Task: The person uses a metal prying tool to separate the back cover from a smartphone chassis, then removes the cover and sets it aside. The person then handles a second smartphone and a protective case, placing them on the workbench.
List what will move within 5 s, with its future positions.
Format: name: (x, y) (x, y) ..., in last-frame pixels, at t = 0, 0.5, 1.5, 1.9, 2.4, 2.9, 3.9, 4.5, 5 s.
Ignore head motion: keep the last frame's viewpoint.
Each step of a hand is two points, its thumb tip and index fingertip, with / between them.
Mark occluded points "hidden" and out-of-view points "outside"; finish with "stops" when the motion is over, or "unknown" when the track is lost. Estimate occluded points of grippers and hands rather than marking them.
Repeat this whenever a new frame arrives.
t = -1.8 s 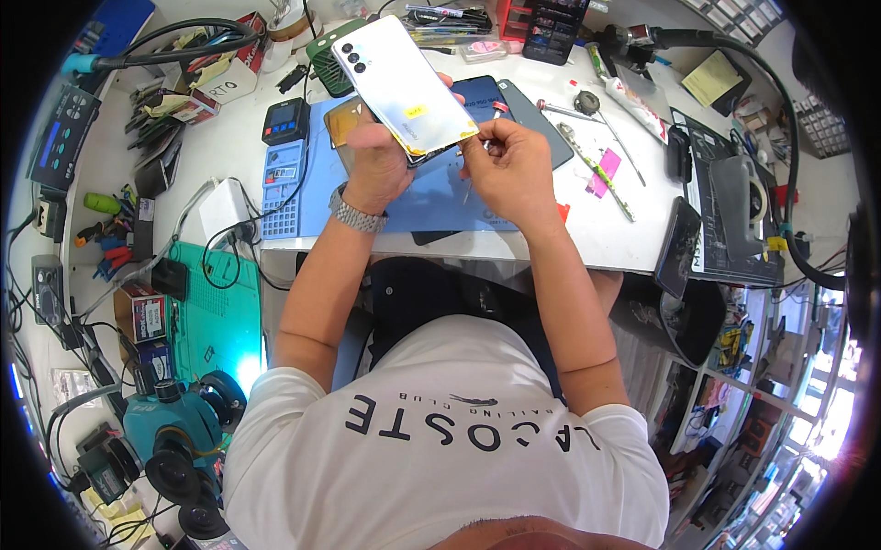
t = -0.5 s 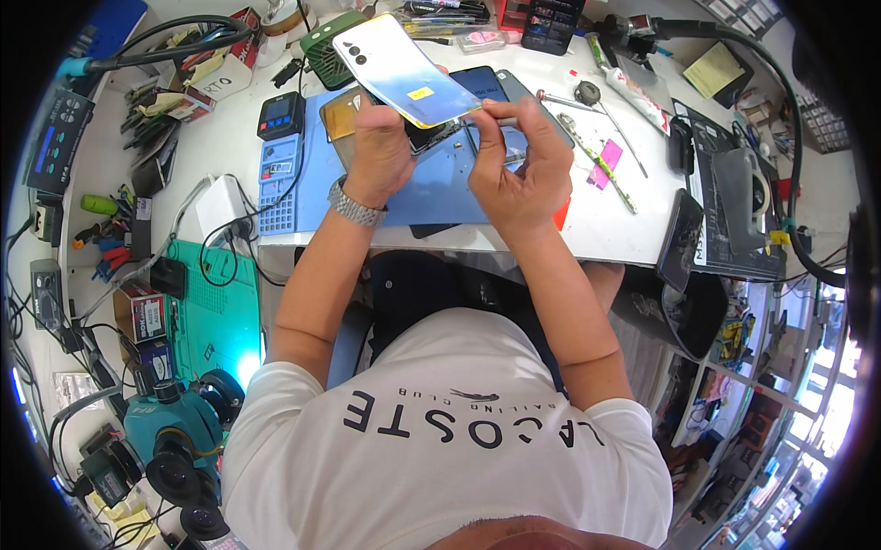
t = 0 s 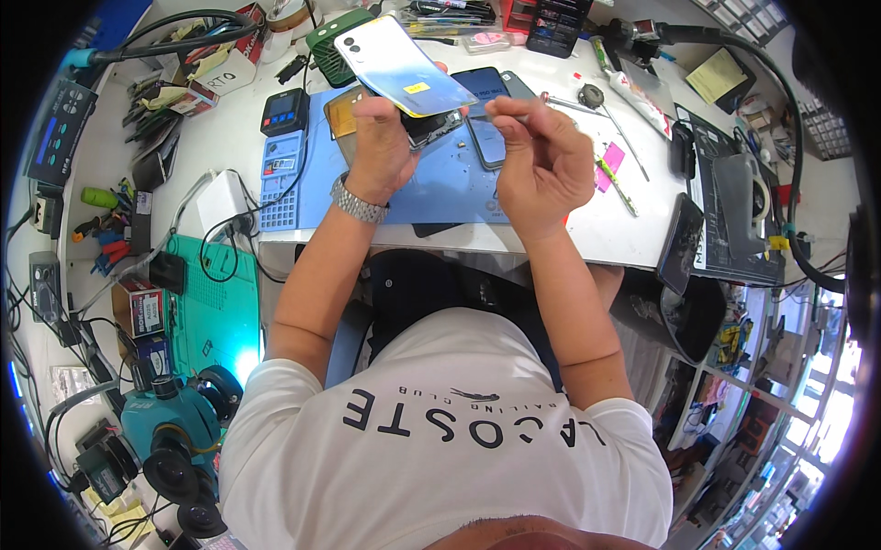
silver-blue smartphone with loose back cover: (405, 77) (403, 75) (406, 77) (404, 78) (421, 85) (425, 88) (413, 79) stops
silver precision screwdriver with red cap: (501, 117) (515, 119) (457, 158) (501, 125) (495, 133) (501, 133) (512, 112) (507, 114) (503, 117)
left hand: (366, 102)/(424, 64) (359, 109)/(424, 62) (338, 89)/(434, 62) (350, 116)/(428, 58) (383, 134)/(445, 64) (399, 135)/(450, 65) (370, 100)/(433, 66) (373, 98)/(439, 66) (382, 105)/(419, 63)
right hand: (504, 121)/(528, 105) (512, 117)/(558, 98) (466, 170)/(455, 168) (479, 130)/(484, 135) (466, 136)/(484, 146) (470, 143)/(483, 151) (516, 102)/(552, 74) (512, 108)/(547, 81) (505, 109)/(534, 86)

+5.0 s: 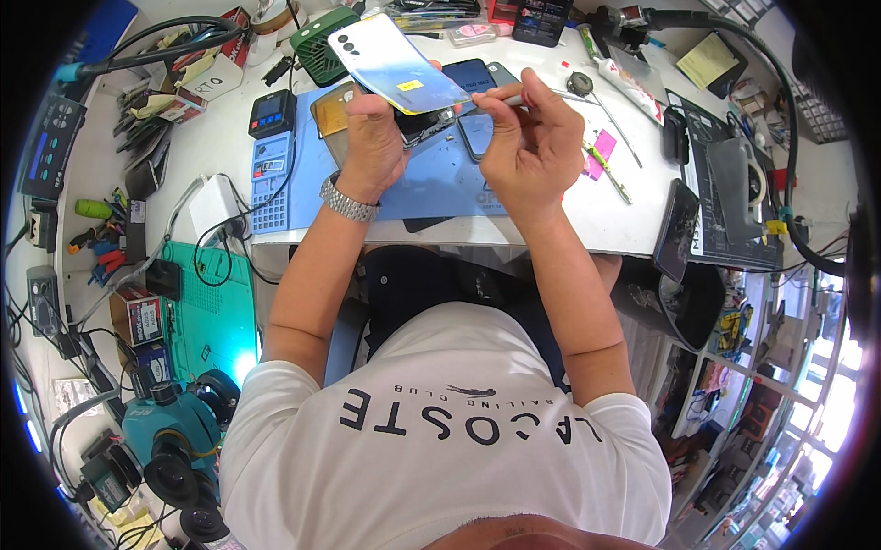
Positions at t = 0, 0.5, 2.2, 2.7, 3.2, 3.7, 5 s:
silver-blue smartphone with loose back cover: (399, 74) (396, 74) (400, 74) (400, 75) (399, 75) (399, 74) (379, 67)
silver precision screwdriver with red cap: (489, 107) (484, 108) (480, 107) (480, 103) (481, 107) (487, 108) (520, 95)
left hand: (367, 101)/(404, 57) (367, 91)/(405, 61) (379, 94)/(406, 58) (375, 95)/(411, 61) (373, 94)/(406, 60) (368, 96)/(405, 59) (356, 87)/(409, 56)
right hand: (492, 99)/(519, 74) (498, 105)/(502, 87) (481, 104)/(491, 81) (480, 100)/(492, 70) (477, 100)/(499, 65) (477, 110)/(520, 71) (481, 109)/(560, 61)

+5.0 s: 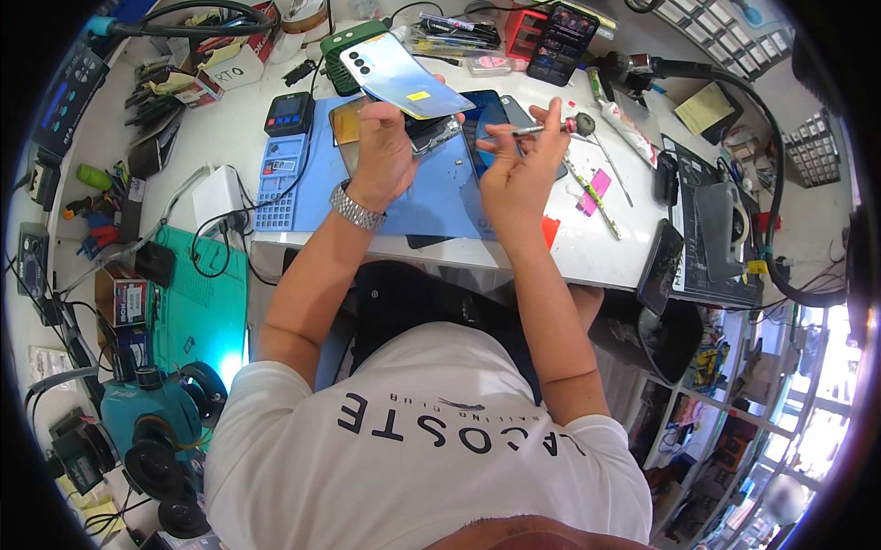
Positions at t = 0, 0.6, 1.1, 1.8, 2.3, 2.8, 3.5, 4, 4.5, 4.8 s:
silver precision screwdriver with red cap: (530, 129) (510, 134) (490, 139) (496, 138) (496, 132) (491, 134) (517, 129) (512, 131) (497, 134) (517, 131)
left hand: (384, 101)/(433, 80) (394, 116)/(424, 77) (402, 121)/(423, 77) (403, 115)/(422, 81) (403, 115)/(421, 80) (400, 113)/(422, 82) (389, 108)/(424, 78) (390, 114)/(426, 79) (396, 106)/(424, 79) (385, 107)/(433, 81)
right hand: (493, 139)/(571, 102) (484, 136)/(555, 105) (481, 137)/(515, 112) (473, 139)/(509, 111) (479, 136)/(500, 98) (492, 133)/(496, 102) (508, 133)/(547, 98) (501, 134)/(532, 100) (490, 133)/(502, 99) (507, 134)/(551, 98)

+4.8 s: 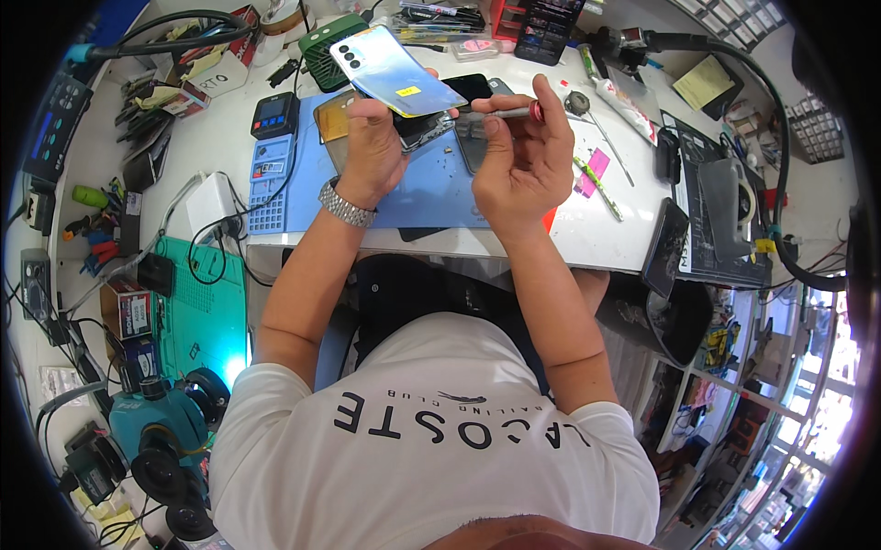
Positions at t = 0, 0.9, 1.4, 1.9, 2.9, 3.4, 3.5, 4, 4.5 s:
silver-blue smartphone with loose back cover: (396, 81) (399, 82) (399, 85) (394, 43) (400, 57) (403, 59) (404, 58) (410, 59) (401, 69)
silver precision screwdriver with red cap: (498, 114) (495, 100) (531, 61) (533, 70) (537, 88) stops
left hand: (363, 100)/(415, 69) (373, 98)/(411, 66) (364, 72)/(416, 71) (408, 43)/(405, 30) (433, 70)/(387, 39) (445, 79)/(405, 44) (447, 79)/(406, 44) (450, 91)/(409, 44) (436, 74)/(405, 46)
right hand: (493, 118)/(536, 77) (488, 102)/(525, 62) (533, 81)/(537, 52) (499, 64)/(500, 48) (449, 111)/(443, 94) (452, 112)/(459, 104) (454, 112)/(462, 105) (453, 111)/(464, 105) (442, 112)/(448, 89)

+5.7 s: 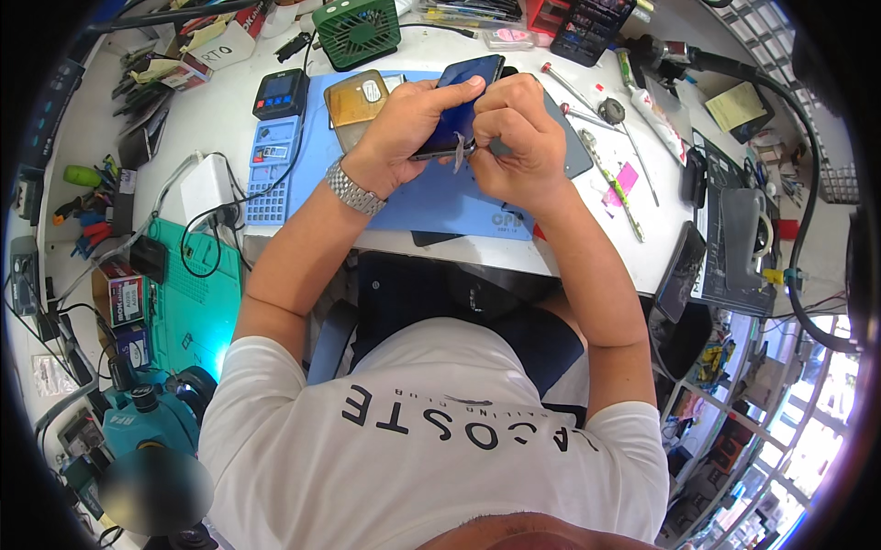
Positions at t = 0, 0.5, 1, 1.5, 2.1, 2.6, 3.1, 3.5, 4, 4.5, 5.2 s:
silver-blue smartphone with loose back cover: (457, 106) (451, 106) (448, 105) (451, 93) (445, 92) (440, 90) (434, 94) (433, 92) (414, 87) (444, 48) (449, 50)
left hand: (475, 82)/(475, 104) (459, 80)/(462, 95) (452, 78)/(456, 92) (422, 53)/(472, 53) (421, 58)/(406, 56) (425, 57)/(409, 55) (430, 62)/(394, 61) (445, 70)/(377, 64) (451, 69)/(354, 56) (442, 54)/(443, 4) (471, 71)/(412, 19)
right hand: (476, 139)/(479, 137) (483, 131)/(478, 133) (477, 134)/(473, 133) (486, 113)/(521, 115) (511, 108)/(521, 108) (511, 107)/(527, 108) (495, 109)/(518, 112) (496, 107)/(515, 115) (485, 96)/(492, 92) (489, 76)/(497, 84) (493, 118)/(499, 51)

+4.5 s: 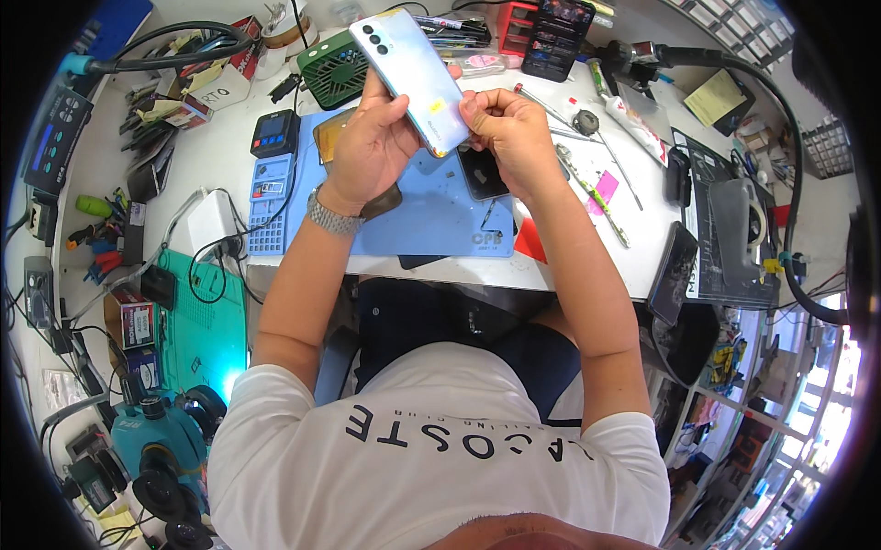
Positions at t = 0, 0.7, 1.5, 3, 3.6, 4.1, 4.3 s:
silver-blue smartphone with loose back cover: (412, 82) (416, 83) (420, 97) (418, 84) (434, 95) (400, 82) (401, 84)
left hand: (407, 89)/(407, 41) (437, 101)/(386, 56) (442, 102)/(393, 78) (464, 136)/(372, 42) (472, 140)/(409, 45) (424, 101)/(382, 53) (385, 84)/(391, 67)
right hand: (457, 103)/(466, 110) (463, 143)/(456, 79) (451, 143)/(456, 97) (473, 131)/(470, 75) (474, 135)/(467, 83) (463, 118)/(465, 75) (457, 124)/(454, 81)

